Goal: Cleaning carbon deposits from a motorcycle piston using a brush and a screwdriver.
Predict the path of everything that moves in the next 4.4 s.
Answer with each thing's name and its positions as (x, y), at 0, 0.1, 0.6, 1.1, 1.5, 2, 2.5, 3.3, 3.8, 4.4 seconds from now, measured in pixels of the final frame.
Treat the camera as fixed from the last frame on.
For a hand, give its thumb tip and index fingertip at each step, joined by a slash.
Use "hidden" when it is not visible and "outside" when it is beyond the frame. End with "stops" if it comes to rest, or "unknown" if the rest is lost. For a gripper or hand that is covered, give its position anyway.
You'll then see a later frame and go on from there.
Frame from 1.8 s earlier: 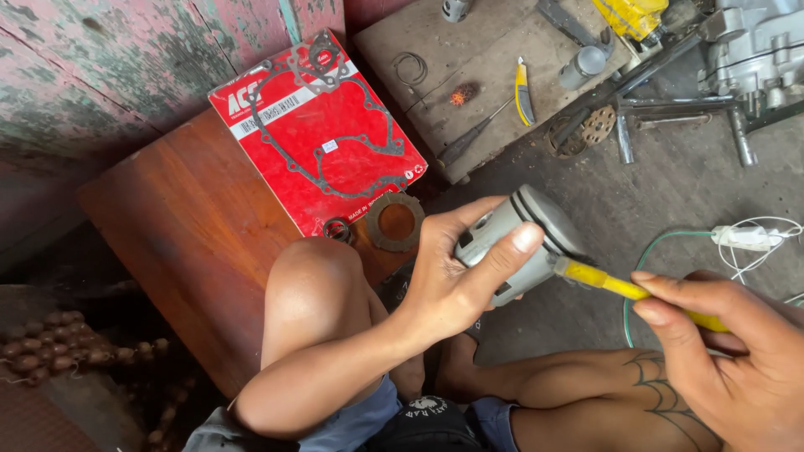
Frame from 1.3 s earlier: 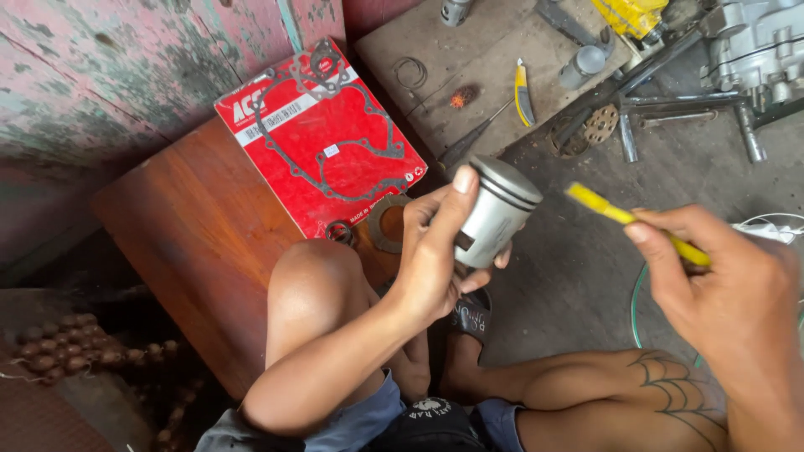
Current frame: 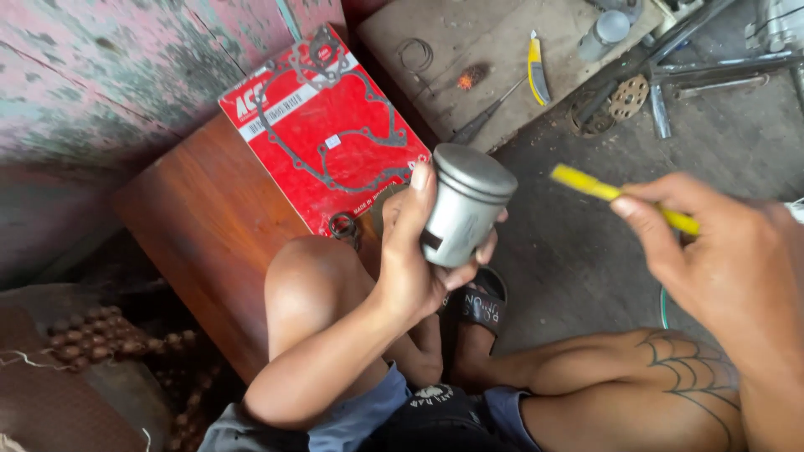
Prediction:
large silver piston: (466, 205) (460, 214) (434, 207) (473, 224) (460, 219) (509, 228) (494, 218) (491, 225) (507, 237) (528, 242)
yellow-handled brush: (622, 198) (647, 187) (600, 232) (568, 248) (626, 235) (618, 269) (665, 237) (633, 247) (608, 275) (637, 274)
left hand: (423, 170)/(496, 191) (404, 177)/(512, 194) (393, 152)/(487, 197) (438, 177)/(516, 225) (420, 166)/(513, 209) (529, 264)/(472, 198) (529, 260)/(460, 179) (514, 265)/(520, 192) (528, 263)/(480, 171) (553, 270)/(508, 174)
right hand: (627, 199)/(631, 193) (644, 188)/(646, 176) (594, 236)/(592, 209) (572, 250)/(574, 232) (625, 238)/(626, 218) (620, 272)/(622, 260) (666, 238)/(672, 227) (628, 244)/(627, 228) (612, 279)/(612, 268) (641, 278)/(647, 265)

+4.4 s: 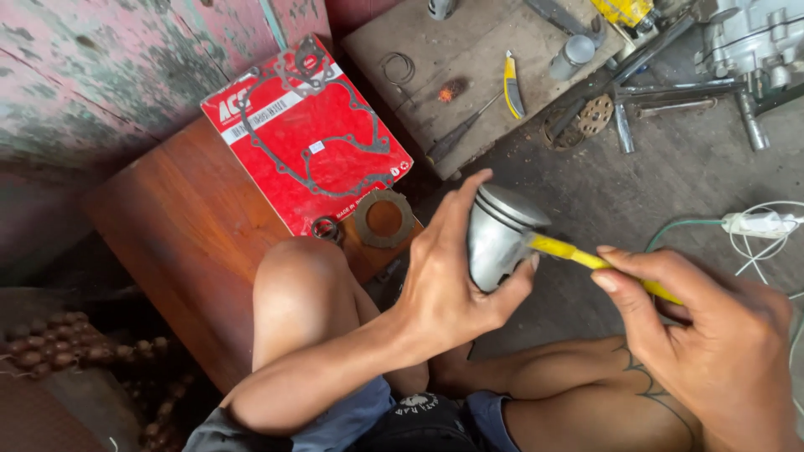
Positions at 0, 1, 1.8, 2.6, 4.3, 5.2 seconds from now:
large silver piston: (504, 236) (615, 223) (635, 231) (549, 222) (538, 225) (542, 193)
yellow-handled brush: (603, 266) (707, 265) (709, 286) (690, 276) (654, 265) hidden
left hand: (528, 262)/(486, 172) (639, 245)/(604, 156) (651, 267)/(645, 163) (570, 259)/(542, 146) (564, 255)/(522, 156) (563, 246)/(537, 133)
right hand: (606, 269)/(611, 258) (716, 265)/(713, 261) (706, 285)/(709, 267) (690, 278)/(695, 266) (650, 259)/(668, 261) unknown

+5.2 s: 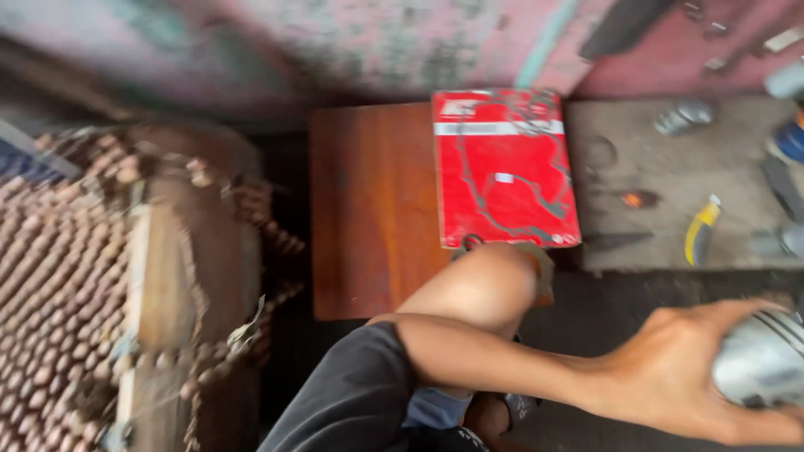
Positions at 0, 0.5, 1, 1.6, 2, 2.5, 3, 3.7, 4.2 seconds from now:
large silver piston: (761, 359) (747, 348) (733, 337) (732, 367) (730, 377) (731, 384) (737, 353) (739, 366) (747, 380)
left hand: (785, 424)/(773, 302) (691, 335)/(695, 320) (752, 392)/(772, 305) (760, 425)/(785, 361) (763, 436)/(791, 379) (762, 419)/(801, 374) (744, 326)/(757, 355) (772, 429)/(788, 337) (771, 411)/(803, 365)

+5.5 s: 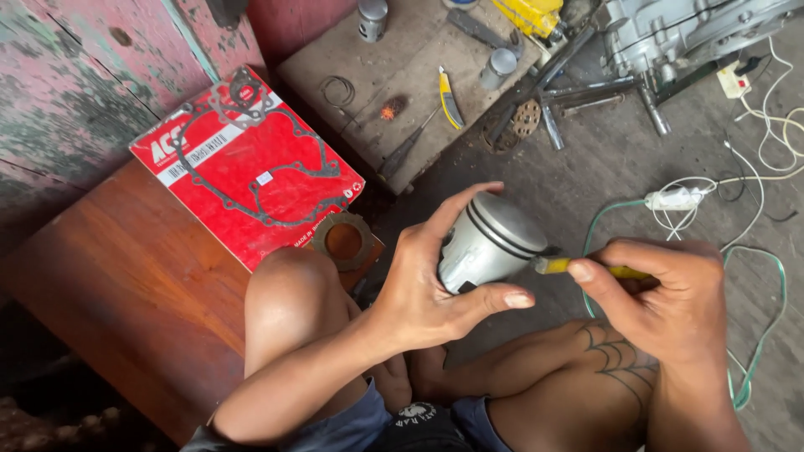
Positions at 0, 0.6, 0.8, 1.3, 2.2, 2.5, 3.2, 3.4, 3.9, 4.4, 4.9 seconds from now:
large silver piston: (490, 244) (496, 239) (501, 256) (457, 216) (399, 170) (394, 167) (280, 186) (252, 177) (219, 151) (299, 190) (271, 241)
yellow-handled brush: (593, 267) (585, 265) (599, 240) (589, 193) (507, 172) (510, 166) (365, 221) (330, 234) (328, 211) (328, 211) hidden
yellow and black utility knife: (448, 100) (448, 100) (448, 100) (448, 100) (448, 100) (448, 100) (448, 100) (448, 100) (448, 100) (455, 82) (404, 158)
left hand: (531, 299)/(504, 190) (537, 296)/(496, 182) (541, 319)/(500, 189) (418, 190)/(493, 194) (346, 129)/(435, 142) (340, 124)/(430, 134) (197, 165)/(297, 132) (176, 159)/(264, 139) (148, 136)/(238, 114) (295, 197)/(315, 158) (305, 267)/(264, 188)
right hand: (573, 259)/(597, 292) (566, 256)/(592, 288) (559, 226)/(577, 252) (614, 213)/(606, 205) (540, 197)/(536, 185) (546, 195)/(541, 172) (326, 247)/(319, 240) (351, 252)/(338, 248) (405, 135)/(409, 131) (452, 97)/(465, 90) (428, 176)/(406, 118)

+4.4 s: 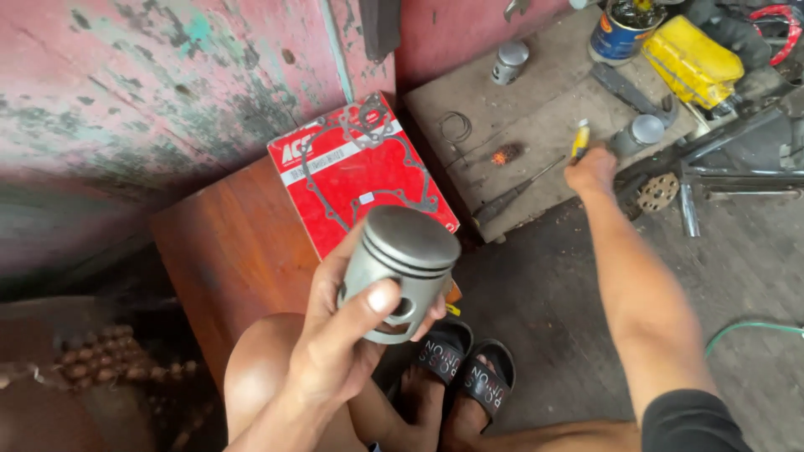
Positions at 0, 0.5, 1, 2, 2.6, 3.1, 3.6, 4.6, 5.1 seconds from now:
large silver piston: (397, 272) (357, 309) (305, 329) (335, 335) (339, 327) (368, 338) (365, 320) (363, 317) (366, 325)
yellow and black utility knife: (579, 143) (519, 261) (439, 407) (466, 433) (458, 414) (518, 413) (474, 407) (479, 387) (498, 390)
left hand: (393, 290)/(421, 236) (381, 352)/(366, 253) (342, 362)/(286, 267) (377, 352)/(298, 287) (384, 350)/(304, 278) (404, 376)/(352, 280) (402, 343)/(336, 269) (398, 348)/(332, 263) (392, 350)/(329, 279)
right hand: (571, 157)/(588, 152) (531, 284)/(523, 213) (465, 414)/(448, 351) (495, 430)/(470, 367) (476, 412)/(474, 364) (518, 421)/(506, 360) (485, 390)/(479, 344) (495, 413)/(489, 361) (518, 412)/(519, 354)

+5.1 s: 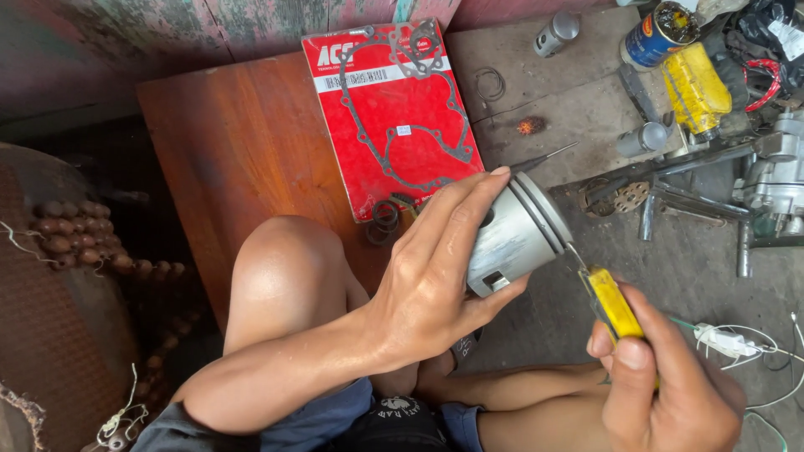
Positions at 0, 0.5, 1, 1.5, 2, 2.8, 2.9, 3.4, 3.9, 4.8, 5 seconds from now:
large silver piston: (516, 234) (485, 196) (493, 214) (498, 221) (502, 238) (499, 236) (501, 236) (481, 228) (477, 223) (484, 232) (486, 231)
yellow and black utility knife: (618, 314) (638, 235) (597, 306) (597, 319) (618, 344) (612, 329) (608, 326) (593, 313) (564, 294) (611, 304) (613, 298)
left hand: (523, 264)/(499, 177) (511, 226)/(494, 169) (456, 170)/(524, 206) (463, 197)/(503, 189) (481, 222)/(507, 203) (485, 220)/(504, 200) (486, 225)/(499, 194) (459, 219)/(476, 192) (451, 206)/(488, 196) (476, 214)/(490, 190) (481, 212)/(495, 188)
right hand: (639, 333)/(626, 288) (654, 250)/(636, 211) (572, 315)/(596, 267) (598, 326)/(597, 274) (618, 350)/(605, 293) (607, 330)/(605, 277) (601, 326)/(601, 275) (588, 304)/(587, 260) (557, 290)/(569, 253) (609, 307)/(589, 260) (614, 304)/(585, 260)

